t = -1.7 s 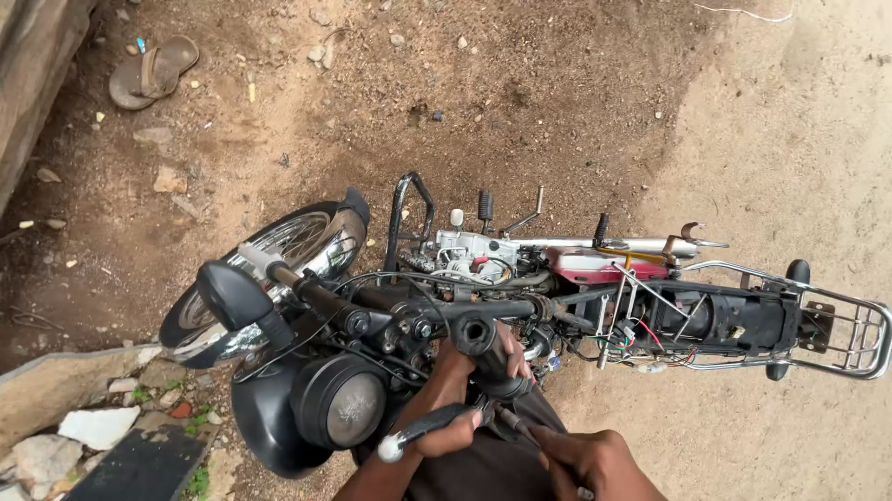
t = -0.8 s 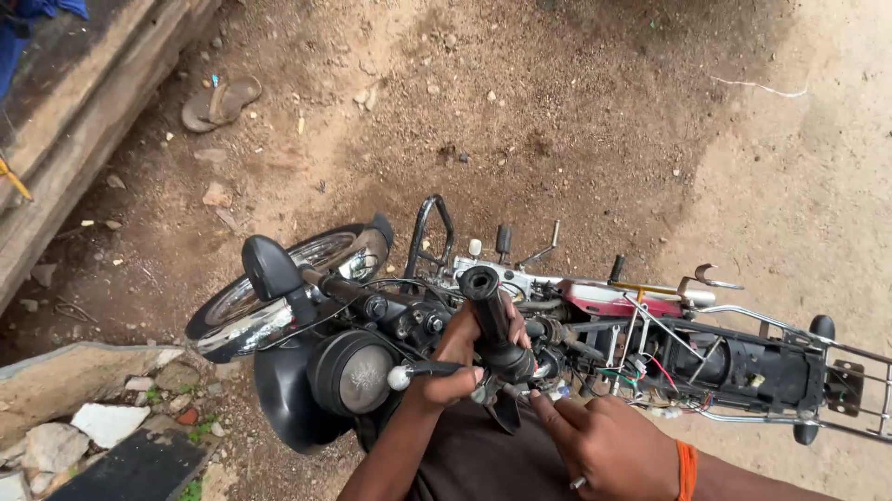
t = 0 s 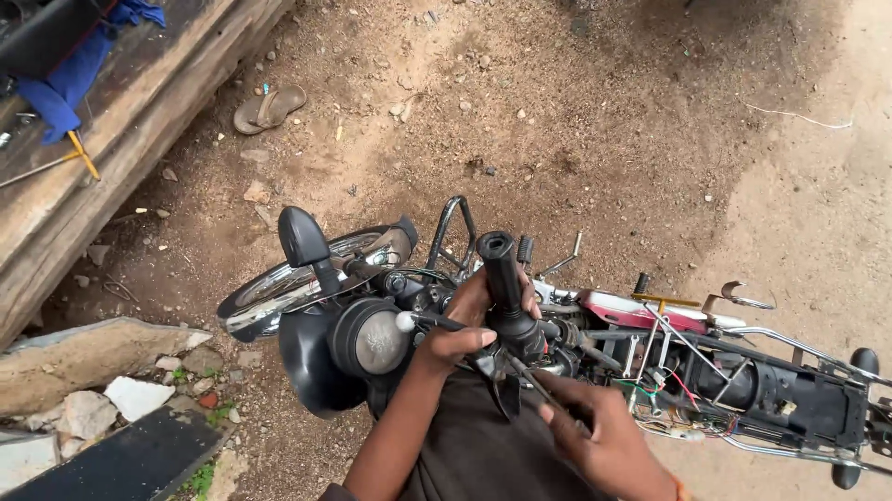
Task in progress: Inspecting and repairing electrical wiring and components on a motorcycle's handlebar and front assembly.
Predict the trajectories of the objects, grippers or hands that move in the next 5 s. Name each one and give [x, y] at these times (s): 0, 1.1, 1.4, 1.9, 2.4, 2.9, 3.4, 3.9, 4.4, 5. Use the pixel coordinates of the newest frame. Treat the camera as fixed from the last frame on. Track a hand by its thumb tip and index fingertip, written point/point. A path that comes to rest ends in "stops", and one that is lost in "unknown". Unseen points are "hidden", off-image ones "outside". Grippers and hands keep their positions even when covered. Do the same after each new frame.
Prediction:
motorcycle handlebar with black grip and lever: [516, 328] [486, 297] [482, 301] [488, 305] [520, 322] [520, 321] [491, 292] [479, 282] [485, 297] [517, 318]
dark metal T-handle socket wrench: [546, 395] [536, 394] [542, 399] [539, 395] [555, 388] [552, 395] [538, 394] [536, 382] stops
left hand: [484, 340]/[523, 276] [463, 310]/[502, 278] [461, 319]/[499, 279] [466, 324]/[506, 276] [495, 332]/[525, 278] [499, 325]/[524, 279] [478, 303]/[502, 260] [460, 299]/[492, 255] [462, 313]/[496, 263] [488, 327]/[519, 270]
right hand: [542, 414]/[533, 377] [545, 400]/[533, 395] [553, 407]/[543, 402] [543, 404]/[538, 385] [575, 390]/[563, 362] [558, 413]/[537, 376] [534, 407]/[524, 373] [535, 386]/[530, 389] [534, 395]/[538, 395] [560, 420]/[542, 382]

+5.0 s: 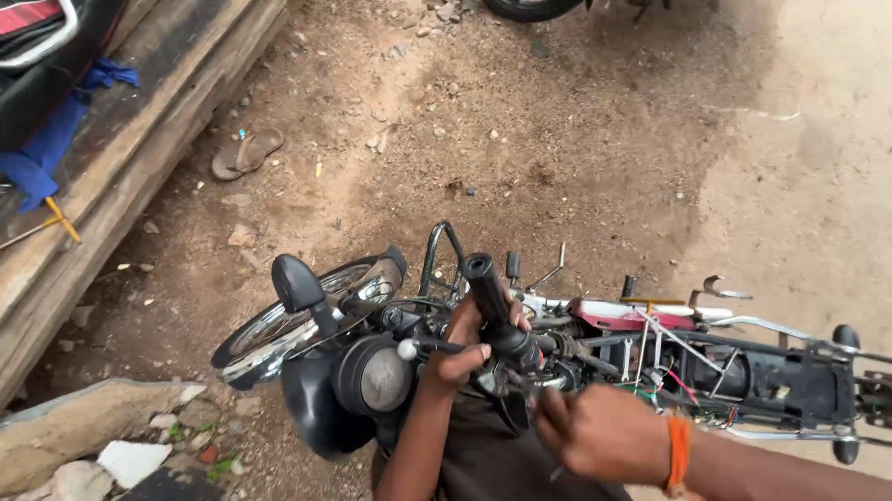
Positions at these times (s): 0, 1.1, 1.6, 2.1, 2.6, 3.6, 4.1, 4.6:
motorcycle handlebar with black grip and lever: [513, 342] [567, 347] [588, 323] [653, 286] [669, 351] hidden hidden hidden
dark metal T-handle socket wrench: [534, 399] [557, 351] [520, 373] [519, 381] [533, 383] outside outside outside
left hand: [485, 355]/[509, 293] [494, 357]/[514, 295] [493, 325]/[504, 270] [474, 253]/[475, 222] [480, 238]/[424, 208] outside [410, 485]/[410, 478] outside
right hand: [569, 438]/[546, 401] [570, 364]/[561, 346] [533, 408]/[517, 391] [532, 398]/[526, 394] [540, 389]/[523, 381] [435, 470]/[420, 466] [424, 317]/[423, 309] [397, 385]/[393, 383]

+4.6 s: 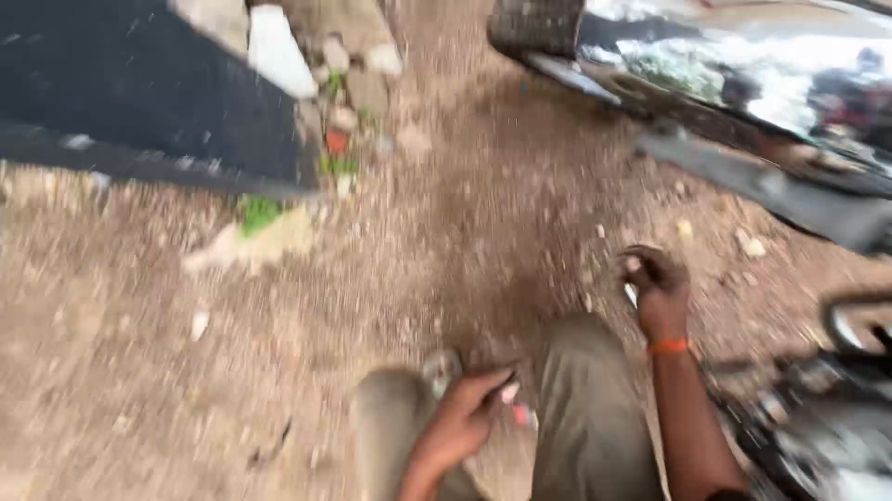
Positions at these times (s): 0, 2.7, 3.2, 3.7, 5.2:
dark metal T-handle socket wrench: [495, 397] hidden hidden hidden outside
right hand: [628, 260]/[624, 254] outside outside outside outside

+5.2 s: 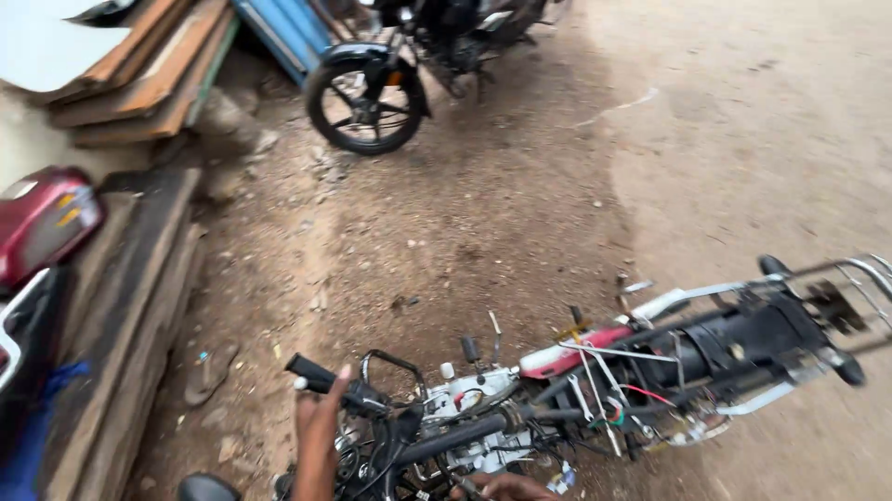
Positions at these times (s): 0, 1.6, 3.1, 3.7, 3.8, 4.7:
motorcycle handlebar with black grip and lever: [368, 401] [376, 433] [298, 460] [299, 457] [278, 465] [294, 466]
dark metal T-handle socket wrench: [471, 488] hidden [391, 469] [390, 447] [395, 444] [369, 456]
left hand: [343, 372]/[323, 374] [343, 468]/[383, 428] [362, 425]/[383, 393] [365, 402]/[381, 388] [356, 410]/[375, 398] [364, 412]/[380, 404]
right hand: [525, 491]/[483, 491] outside [375, 443]/[359, 442] [390, 443]/[389, 431] [400, 440]/[399, 440] [370, 466]/[372, 463]

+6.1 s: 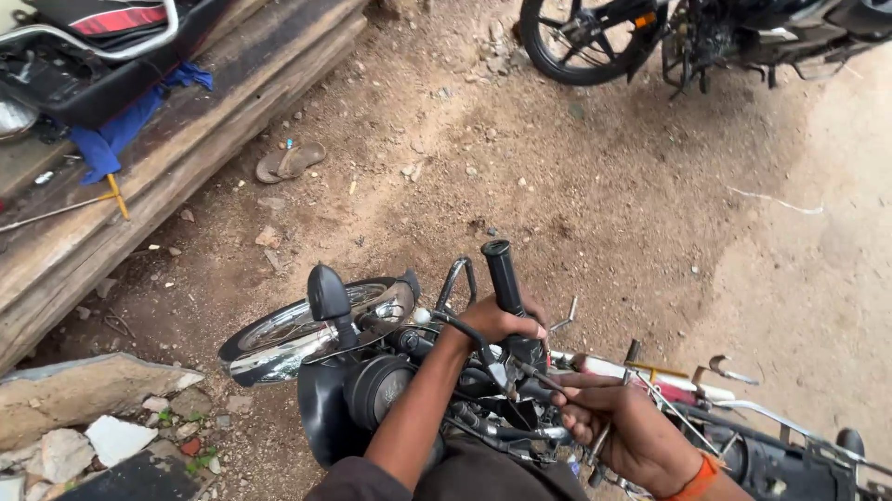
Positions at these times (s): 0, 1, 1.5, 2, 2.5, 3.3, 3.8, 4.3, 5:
motorcycle handlebar with black grip and lever: [527, 348] [512, 339] [509, 343] [503, 357] [506, 361] [509, 358] [515, 345] [514, 342] [513, 327]
dark metal T-handle socket wrench: [553, 385] [543, 403] [536, 394] [519, 391] [533, 395] [533, 381] [553, 398] stops
left hand: [538, 336]/[545, 333] [526, 340]/[531, 332] [520, 340]/[525, 328] [519, 348]/[525, 339] [522, 355]/[529, 347] [526, 345]/[529, 337] [530, 343]/[532, 335] [530, 336]/[532, 332] [526, 331]/[532, 328]
right hand: [577, 390]/[552, 381] [554, 398]/[551, 403] [551, 407]/[535, 385] [559, 440]/[523, 387] [536, 400]/[529, 395] [546, 392]/[527, 370] [555, 402]/[550, 394] [579, 396]/[552, 390] [566, 395]/[555, 393]

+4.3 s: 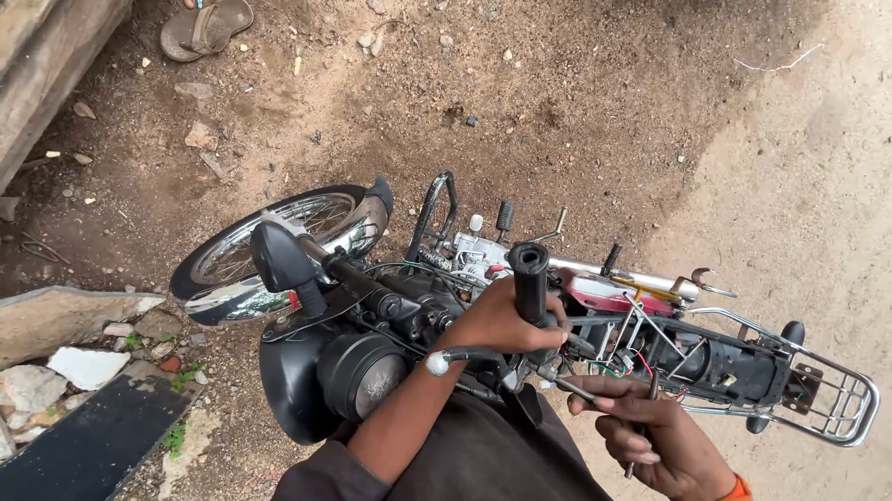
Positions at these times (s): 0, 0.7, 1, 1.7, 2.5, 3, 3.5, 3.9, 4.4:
motorcycle handlebar with black grip and lever: [539, 344] [539, 326] [533, 316] [528, 313] [523, 329] [531, 339] [538, 343] [533, 341] [539, 349]
dark metal T-handle socket wrench: [588, 397] [580, 392] [579, 394] [563, 364] [560, 369] [573, 383] [575, 394] [562, 397] [587, 420]
left hand: [561, 342]/[560, 329] [557, 336]/[560, 326] [552, 328]/[554, 318] [542, 333]/[547, 319] [544, 330]/[548, 319] [552, 336]/[556, 325] [558, 335]/[560, 327] [557, 337]/[558, 323] [563, 348]/[565, 331]
right hand: [610, 402]/[575, 386] [594, 398]/[576, 385] [585, 408]/[578, 397] [587, 384]/[561, 370] [587, 387]/[569, 369] [607, 410]/[584, 390] [626, 409]/[579, 394] [625, 435]/[563, 399] [609, 444]/[558, 397]

